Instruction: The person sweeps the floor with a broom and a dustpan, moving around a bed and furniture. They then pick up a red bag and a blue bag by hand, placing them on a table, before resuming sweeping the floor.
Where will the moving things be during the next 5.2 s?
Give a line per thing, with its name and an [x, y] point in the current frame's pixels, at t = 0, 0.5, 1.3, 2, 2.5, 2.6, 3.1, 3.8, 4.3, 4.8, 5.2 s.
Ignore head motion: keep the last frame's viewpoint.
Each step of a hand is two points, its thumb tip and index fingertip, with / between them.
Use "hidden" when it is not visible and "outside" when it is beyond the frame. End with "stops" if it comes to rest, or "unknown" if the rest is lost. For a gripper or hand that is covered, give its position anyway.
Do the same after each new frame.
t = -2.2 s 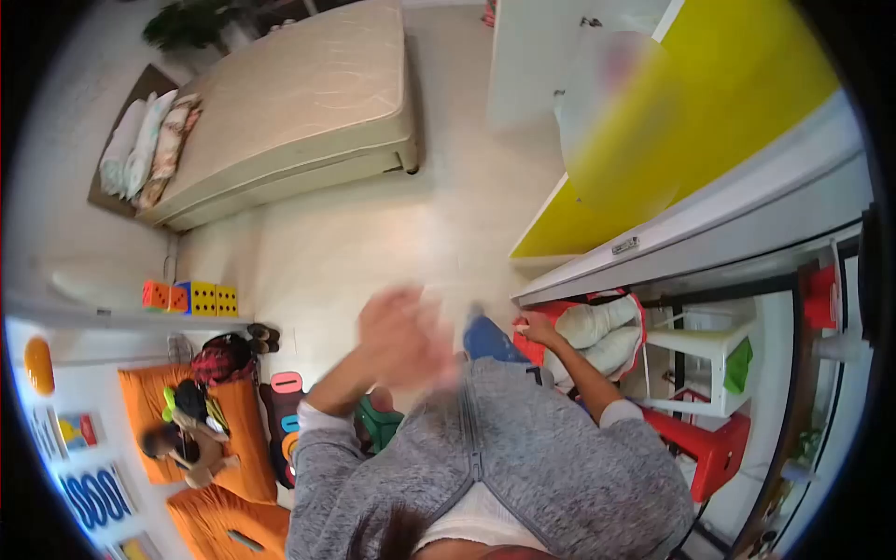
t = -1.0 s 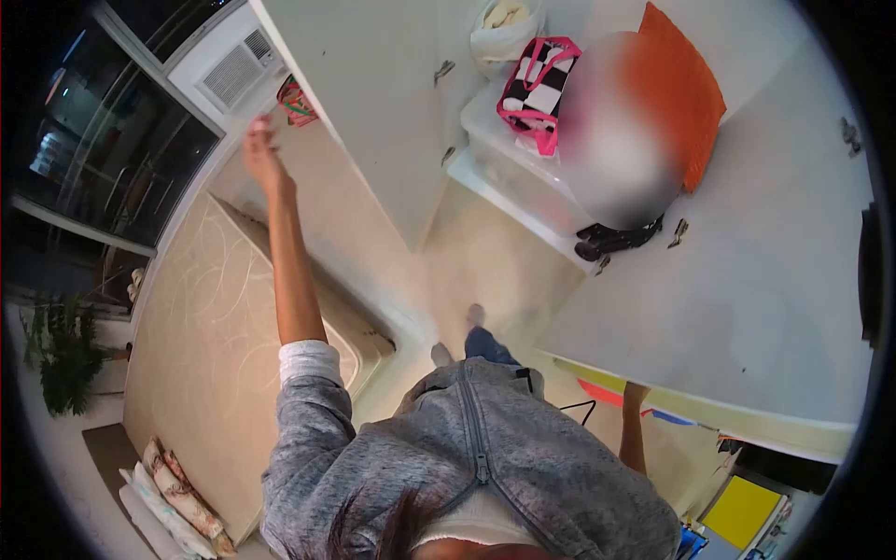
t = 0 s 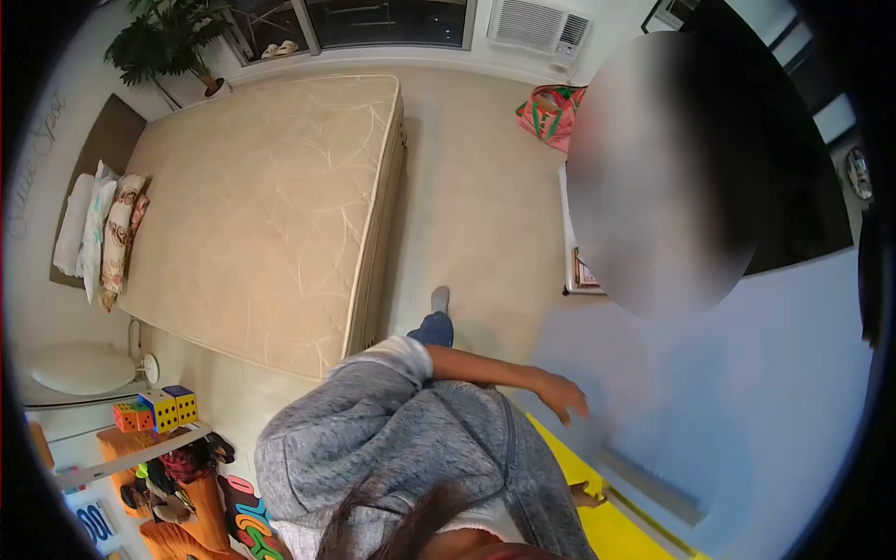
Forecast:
yellow wardrobe door: [605, 515] hidden hidden [577, 510] stops
gray-blue wardrobe door: [700, 392] [388, 222] stops
blue and gray broom: hidden hidden [189, 128] [189, 128] [189, 128] [189, 128] [189, 128] [180, 112] [195, 100] [233, 92] [223, 76]
gray long-handled dustpan: hidden hidden hidden [206, 125] [206, 125] [206, 125] [206, 125] [208, 123] [217, 138] [227, 135] [232, 126]
left hand: [566, 423]/[588, 415] [488, 219]/[493, 224] [419, 42]/[423, 51] [344, 14]/[350, 22] [252, 13]/[252, 18] [242, 22]/[244, 27] [218, 70]/[222, 70] [205, 85]/[206, 87] [173, 76]/[165, 83] [188, 66]/[186, 69] [191, 73]/[191, 73]
right hand: [601, 474]/[604, 481] [553, 305]/[553, 310] [470, 8]/[467, 16] outside [307, 11]/[311, 12] [285, 14]/[289, 15] [172, 87]/[170, 90] [159, 90]/[158, 92] [176, 80]/[175, 80] [201, 80]/[203, 78] [193, 66]/[195, 66]

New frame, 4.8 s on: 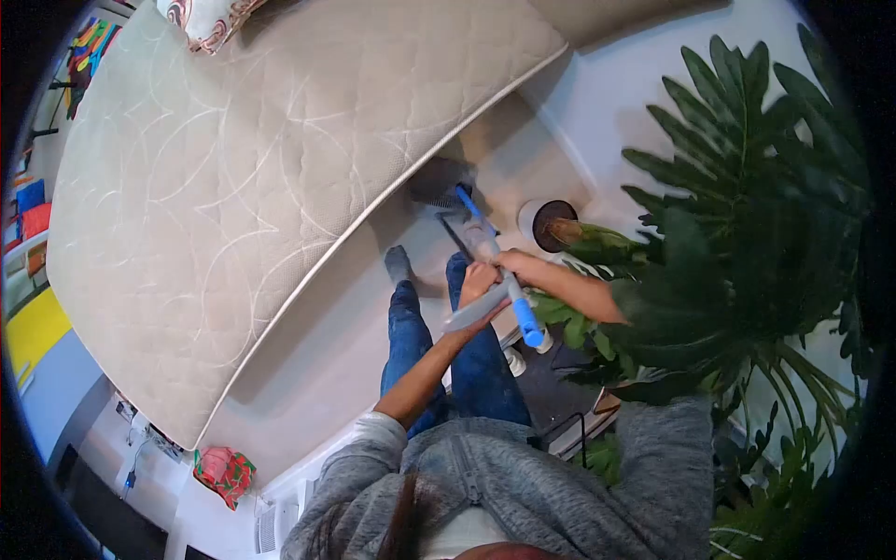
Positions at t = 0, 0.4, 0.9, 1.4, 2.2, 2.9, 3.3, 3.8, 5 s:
blue and gray broom: [497, 255] [541, 269] [584, 231] [522, 180] [520, 192] [518, 246] [498, 301] [495, 190] [440, 371]
gray long-handled dustpan: [438, 189] [421, 214] [418, 219] [418, 218] [392, 241] [387, 262] [388, 263] [382, 265] [372, 280]
left hand: [511, 294]/[502, 282] [423, 303]/[421, 302] [432, 285]/[433, 287] [433, 272]/[434, 280] [400, 351]/[402, 355] [378, 391]/[379, 393] [384, 380]/[387, 382] [368, 387]/[370, 392] [360, 406]/[362, 409]
right hand: [489, 263]/[488, 269] [546, 281]/[542, 281] [587, 211]/[587, 209] [523, 158]/[520, 155] [508, 211]/[518, 193] [504, 281]/[511, 265] [510, 367]/[514, 343] [481, 212]/[488, 197] [465, 429]/[467, 409]

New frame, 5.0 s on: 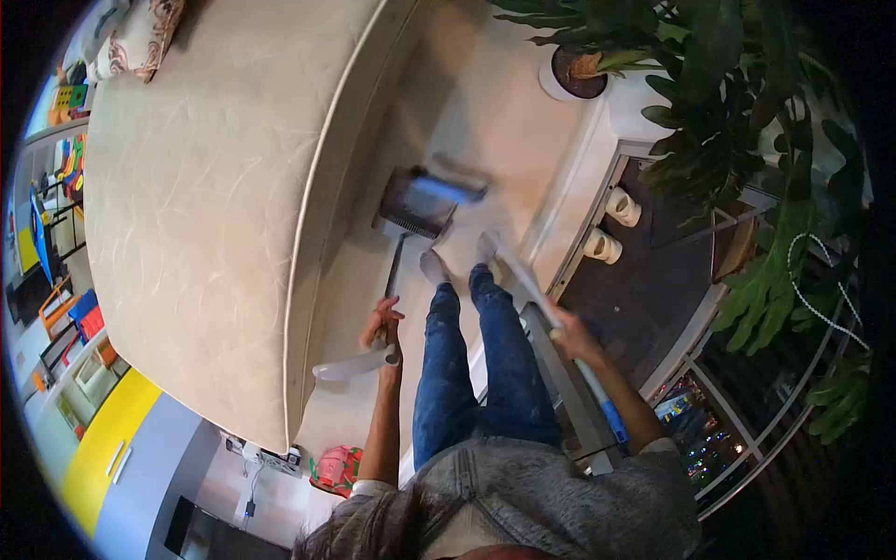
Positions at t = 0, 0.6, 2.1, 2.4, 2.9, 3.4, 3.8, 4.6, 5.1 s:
blue and gray broom: [521, 277] [554, 248] [487, 250] [462, 386] [544, 210] [416, 406] [460, 365] [387, 370] [420, 361]
gray long-handled dustpan: [414, 207] [465, 199] [360, 351] [371, 334] [387, 331] [361, 388] [360, 398] [319, 415] [317, 435]
left hand: [390, 312]/[395, 316] [447, 296]/[450, 299] [358, 412]/[361, 414] [361, 408]/[365, 410] [348, 422]/[349, 424] [346, 435]/[351, 431] [347, 437]/[348, 439] [322, 462]/[325, 464] [321, 482]/[324, 484]
right hand: [554, 320]/[546, 291] [588, 296]/[578, 264] [489, 291]/[493, 272] [505, 442]/[504, 411] [540, 235]/[549, 216] [424, 446]/[429, 426] [453, 395]/[461, 375] [396, 397]/[395, 377] [422, 380]/[422, 360]

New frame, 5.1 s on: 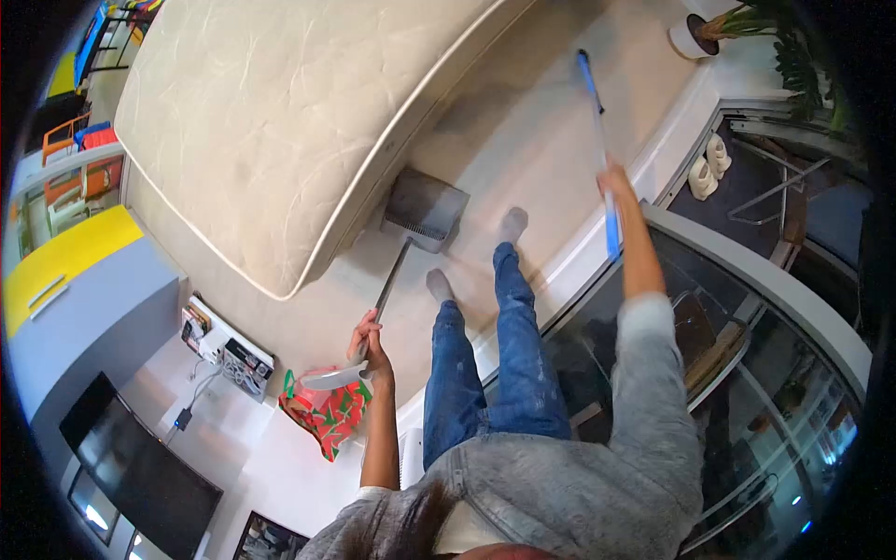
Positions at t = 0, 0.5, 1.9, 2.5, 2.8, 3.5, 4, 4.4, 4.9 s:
blue and gray broom: [602, 151] [464, 310] [562, 282] [550, 180] [416, 309] [465, 288] [379, 381] [409, 412] [384, 409]
gray long-handled dustpan: [424, 209] [394, 243] [550, 121] [623, 119] [626, 146] [569, 271] [492, 299] [457, 317] [457, 331]
left hand: [373, 324]/[378, 327] [349, 343]/[353, 344] [545, 58]/[533, 63] [636, 22]/[641, 26] [654, 41]/[655, 44] [762, 226]/[760, 224] [601, 338]/[602, 342] [512, 400]/[513, 396] [496, 415]/[498, 415]
right hand: [594, 180]/[601, 154] [485, 350]/[482, 320] [538, 323]/[539, 310] [532, 190]/[533, 183] [373, 322]/[388, 321] [455, 295]/[459, 286] [358, 379]/[365, 372] [390, 402]/[400, 398] [370, 401]/[374, 403]

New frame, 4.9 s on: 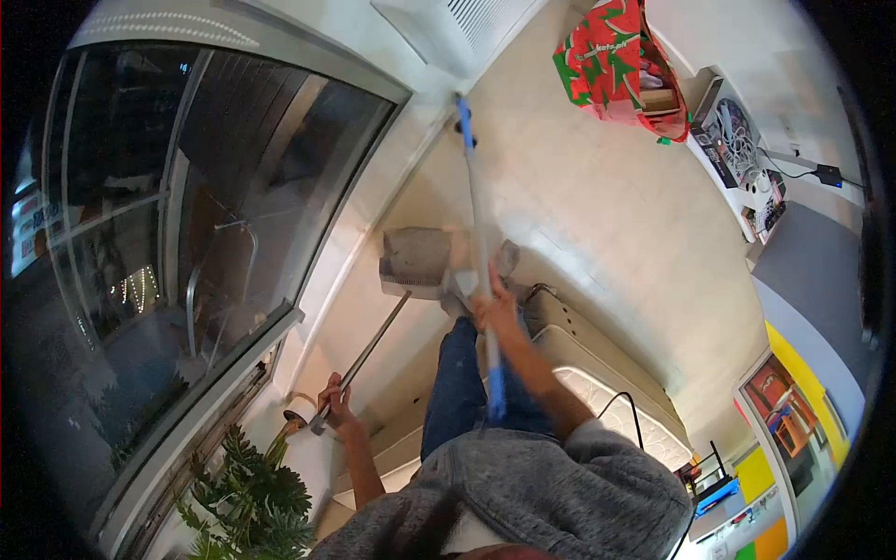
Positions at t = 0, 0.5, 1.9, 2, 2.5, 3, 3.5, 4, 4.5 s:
blue and gray broom: [480, 245] [501, 226] [585, 330] [623, 348] [612, 308] [542, 222] [701, 302] [658, 270] [660, 259]
gray long-handled dustpan: [416, 262] [421, 253] [427, 238] [424, 237] [429, 215] [419, 202] stops
left hand: [336, 389]/[336, 390] [340, 377]/[338, 379] [319, 332]/[320, 334] [320, 327]/[322, 330] [345, 303]/[343, 301] [358, 297]/[358, 286] [659, 127]/[668, 107] [605, 10]/[612, 1] outside
right hand: [489, 280]/[491, 259] [500, 237]/[494, 228] [584, 363]/[588, 348] [601, 364]/[606, 354] [588, 336]/[585, 337] [550, 248]/[545, 235] [680, 328]/[693, 317] [639, 294]/[648, 293] [644, 280]/[651, 281]

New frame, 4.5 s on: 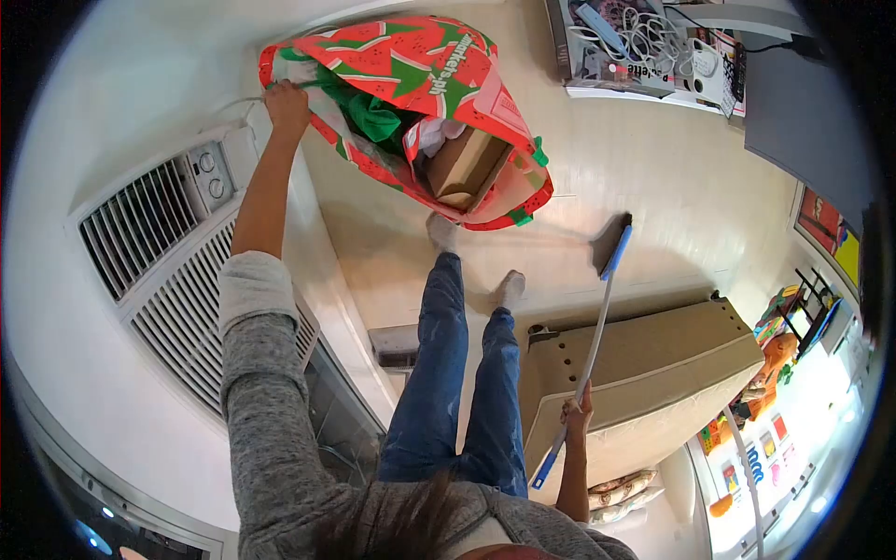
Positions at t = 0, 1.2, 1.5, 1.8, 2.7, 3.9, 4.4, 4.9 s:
blue and gray broom: [595, 343] [673, 365] [657, 349] [498, 388] [375, 110] [457, 153] [404, 171] [334, 115]
red watermelon-print tote bag: [413, 118] [427, 139] [460, 298] [468, 362] [467, 336] [351, 297] [337, 263] [337, 279]
left hand: [296, 100]/[294, 90] [401, 299]/[372, 280] [517, 535]/[514, 528] [514, 538]/[521, 532] [484, 512]/[485, 512] [330, 457]/[348, 465] [301, 427]/[317, 433] [296, 432]/[311, 441]
right hand: [571, 404]/[589, 381] [657, 446]/[671, 417] [664, 447]/[677, 409] [563, 440]/[545, 400] [447, 108]/[426, 104] [525, 211]/[517, 189] [485, 317]/[478, 208] [341, 160]/[355, 121]

